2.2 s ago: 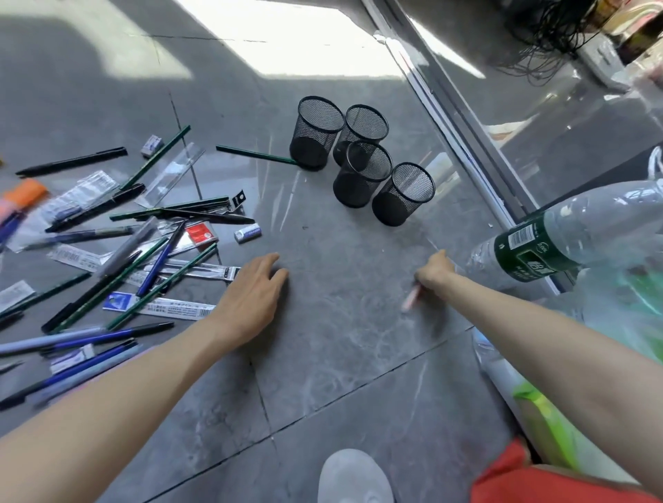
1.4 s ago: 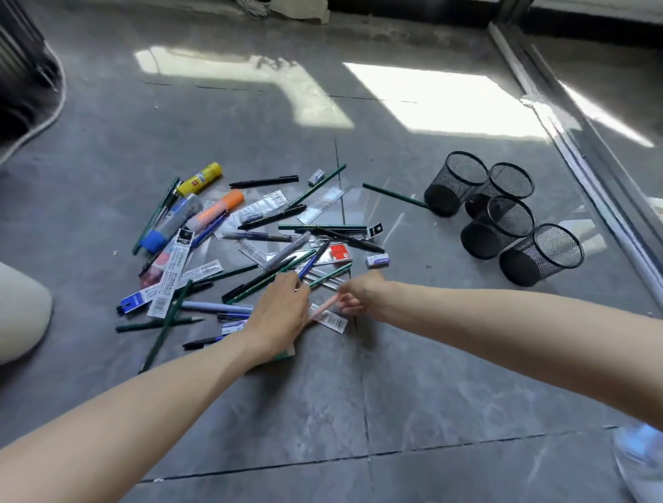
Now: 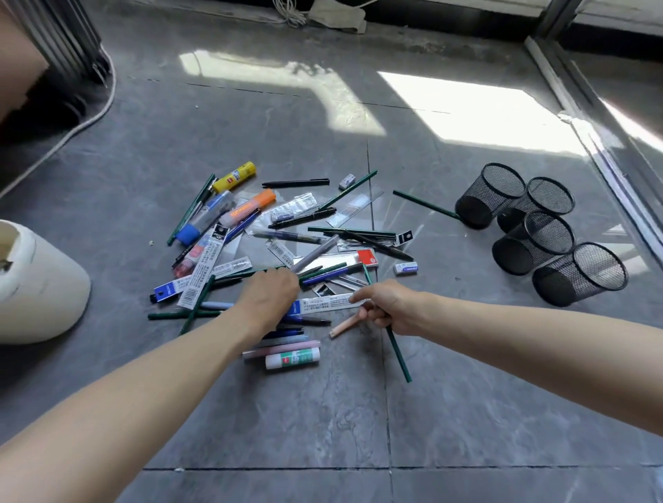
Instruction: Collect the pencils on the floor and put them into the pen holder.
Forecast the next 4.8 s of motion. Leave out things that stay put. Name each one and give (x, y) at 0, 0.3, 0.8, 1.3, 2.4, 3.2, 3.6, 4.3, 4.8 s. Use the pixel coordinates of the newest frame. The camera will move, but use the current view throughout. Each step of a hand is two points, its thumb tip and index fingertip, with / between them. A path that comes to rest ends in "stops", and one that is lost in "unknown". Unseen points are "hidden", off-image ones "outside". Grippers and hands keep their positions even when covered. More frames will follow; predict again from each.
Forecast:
bunch of green pencils: (387, 324) (355, 306) (330, 326) (336, 338) (346, 304) (374, 212) (395, 220) (478, 235) (480, 241)
left hand: (277, 283)/(285, 274) (294, 286)/(292, 284) (197, 333)/(176, 326) (156, 317)/(177, 304) (316, 297)/(315, 300) (333, 198)/(327, 195) (341, 193)/(331, 187) (370, 186)/(373, 169) (394, 185)/(388, 195)
right hand: (356, 301)/(351, 303) (342, 263)/(328, 281) (293, 285)/(291, 300) (310, 304)/(305, 318) (335, 271)/(331, 285) (373, 229)/(370, 227) (389, 236)/(386, 221) (446, 219)/(448, 233) (453, 224)/(452, 237)

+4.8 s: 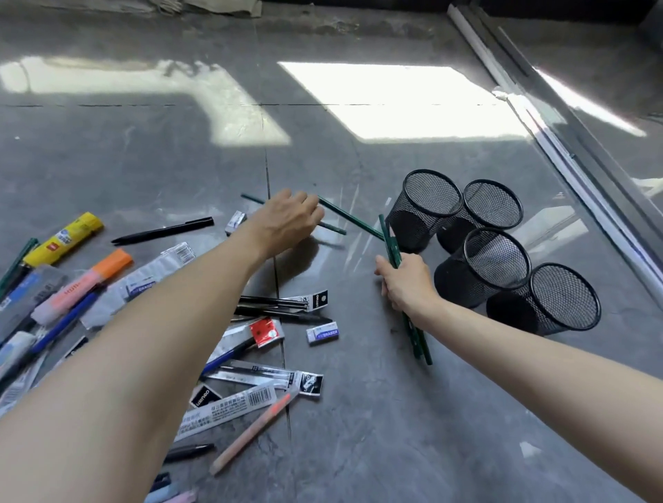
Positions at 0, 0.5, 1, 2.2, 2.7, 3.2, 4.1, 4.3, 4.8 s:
bunch of green pencils: (406, 292) (414, 303) (341, 284) (182, 384) (204, 382) (211, 393) (175, 393) (176, 392) (199, 383)
left hand: (294, 217)/(291, 228) (353, 236)/(353, 237) (330, 241)/(331, 255) outside outside (80, 398)/(72, 378) (116, 328)/(106, 345) (141, 379)/(129, 411) (203, 445)/(229, 429)
right hand: (379, 256)/(379, 274) (387, 266)/(389, 285) (314, 201)/(307, 241) (119, 368)/(132, 391) (137, 367)/(155, 383) (150, 380)/(153, 395) (85, 341)/(104, 367) (99, 337)/(131, 356) (164, 331)/(171, 357)

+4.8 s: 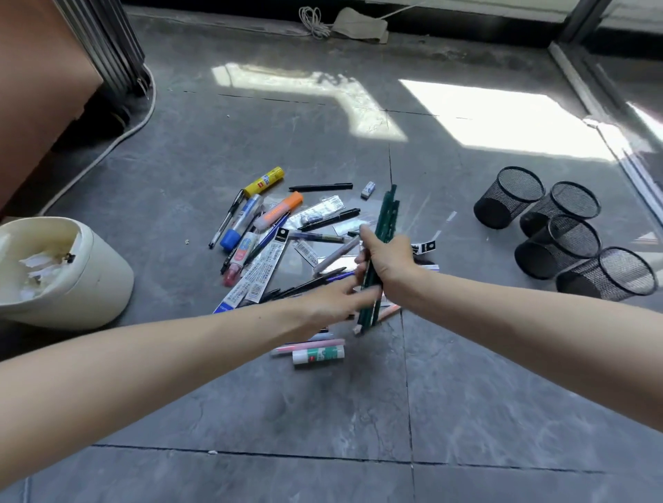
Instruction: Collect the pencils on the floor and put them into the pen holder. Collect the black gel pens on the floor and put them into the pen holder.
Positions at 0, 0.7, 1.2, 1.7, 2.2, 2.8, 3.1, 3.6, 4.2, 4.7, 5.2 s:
bunch of green pencils: (377, 259) (425, 288) (423, 291) (423, 290) (420, 264) (424, 254) (418, 236) (427, 212) (466, 231) (443, 247) (445, 244)
black mesh pen holder: (508, 197) (508, 197) (508, 197) (508, 197) (508, 197) (507, 198) (483, 222) (447, 272) (448, 280) (448, 280) (454, 263)
left hand: (386, 285)/(384, 294) (423, 312)/(429, 293) (433, 315)/(434, 299) (430, 317)/(427, 295) (443, 272)/(435, 289) (442, 264)/(437, 274) (440, 245)/(433, 264) (456, 218)/(454, 236) (475, 253)/(478, 238) (450, 263)/(429, 240) (450, 249)/(440, 244)
right hand: (360, 228)/(362, 243) (393, 289)/(395, 294) (395, 299)/(399, 292) (392, 285)/(399, 290) (441, 199)/(429, 232) (497, 216)/(503, 225) (482, 235)/(479, 238) (467, 250)/(472, 256) (454, 220)/(452, 221) (440, 244)/(439, 237) (472, 260)/(478, 233)

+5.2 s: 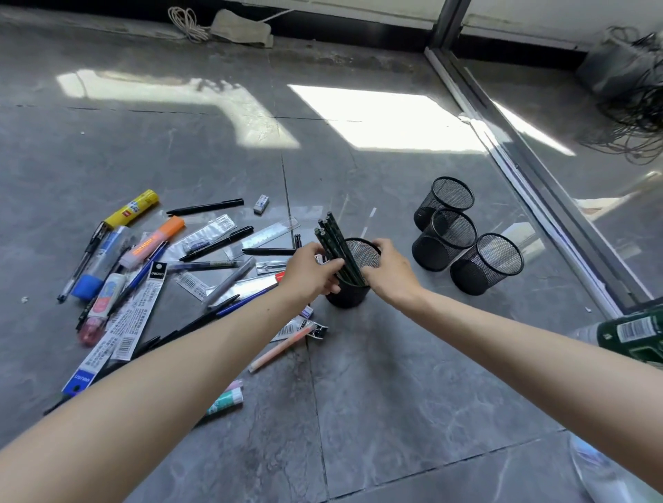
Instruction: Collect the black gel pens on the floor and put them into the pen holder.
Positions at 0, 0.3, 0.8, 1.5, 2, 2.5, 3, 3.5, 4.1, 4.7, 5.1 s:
bunch of green pencils: (340, 254) (352, 222) (349, 208) stops
black mesh pen holder: (350, 273) (358, 246) (350, 235) stops
bunch of gel pens: hidden hidden (300, 266) (272, 231) (274, 233) (294, 292) (312, 317) (264, 313) (286, 332) (350, 328) (345, 345)
peach-pink pen: (282, 347) (282, 347) (282, 347) (282, 347) (282, 347) (282, 347) (282, 347) (282, 347) (281, 348) (280, 348) (280, 300)
left hand: (342, 260)/(333, 255) (341, 261)/(337, 248) (249, 270)/(257, 260) (257, 295)/(248, 284) (242, 290)/(239, 286) (273, 282)/(268, 273) (291, 302)/(300, 294) (278, 299)/(286, 306) (306, 322)/(316, 320) (274, 339)/(254, 333) (260, 324)/(273, 301)
right hand: (365, 267)/(370, 239) (361, 262)/(363, 247) (326, 275)/(316, 272) (278, 236)/(279, 232) (274, 241)/(278, 241) (258, 258)/(266, 276) (301, 284)/(284, 296) (312, 304)/(271, 278) (310, 344)/(289, 271) (340, 297)/(342, 309) (310, 316)/(322, 331)

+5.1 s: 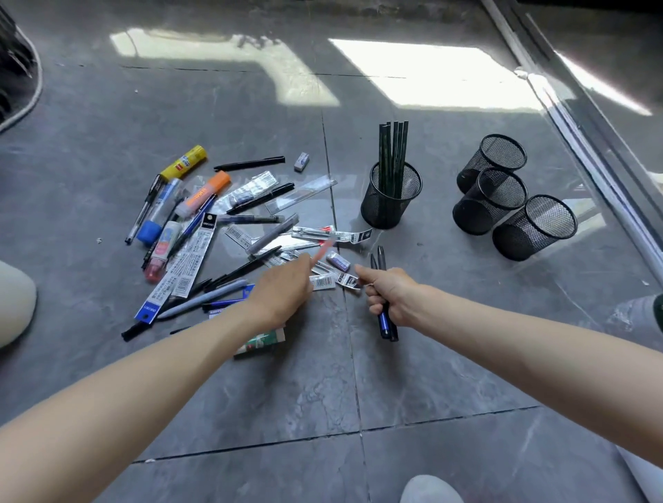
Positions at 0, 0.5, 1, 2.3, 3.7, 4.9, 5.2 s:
bunch of gel pens: (383, 296) (369, 299) (349, 266) (359, 268) (364, 261) (348, 289) (352, 302)
peach-pink pen: (321, 252) (283, 222) hidden (364, 279) (369, 272) (355, 297) (362, 318)
left hand: (302, 273)/(314, 253) (270, 229)/(267, 225) (345, 253)/(346, 237) (336, 250)/(349, 255) (233, 163)/(242, 166) (312, 260)/(314, 267) (246, 274)/(238, 270)
right hand: (350, 268)/(361, 282) (336, 272)/(342, 285) (319, 220)/(326, 240) (320, 240)/(318, 246) (332, 244)/(341, 248) (322, 266)/(327, 268) (317, 293)/(331, 289)

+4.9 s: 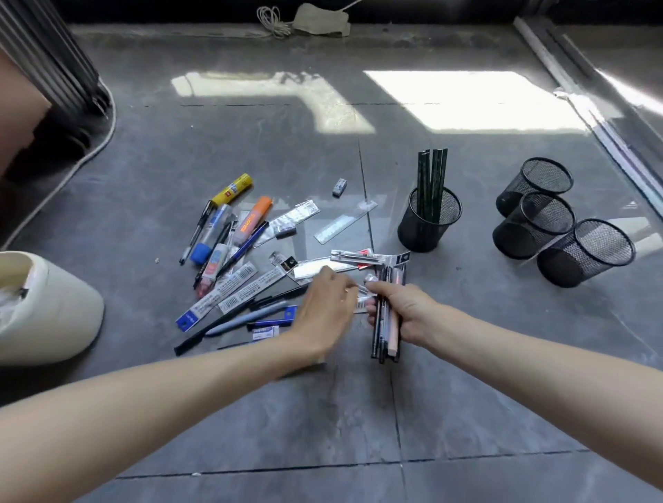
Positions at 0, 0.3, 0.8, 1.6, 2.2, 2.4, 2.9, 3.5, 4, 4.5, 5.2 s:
bunch of gel pens: (387, 313) (392, 326) (390, 336) (380, 326) (366, 305) (371, 307) (364, 315) (361, 318) (370, 321) (363, 317) (372, 296)
peach-pink pen: (395, 322) (403, 343) (401, 353) (388, 343) (369, 321) (380, 325) (378, 334) (375, 336) (384, 337) (378, 334) (381, 312)
left hand: (353, 284)/(353, 290) (286, 294)/(279, 291) (233, 279)/(240, 270) (285, 314)/(280, 311) (350, 292)/(356, 303) (363, 300)/(361, 313) (248, 309)/(253, 302) (228, 307)/(249, 302) (203, 322)/(211, 305) (251, 298)/(244, 295) (357, 282)/(360, 295)
right hand: (362, 289)/(366, 291) (357, 315)/(372, 313) (354, 328)/(367, 326) (350, 316)/(359, 313) (342, 261)/(343, 290) (337, 281)/(344, 290) (344, 307)/(350, 300) (337, 307)/(343, 304) (343, 308)/(349, 309) (334, 300)/(344, 303) (343, 276)/(350, 278)

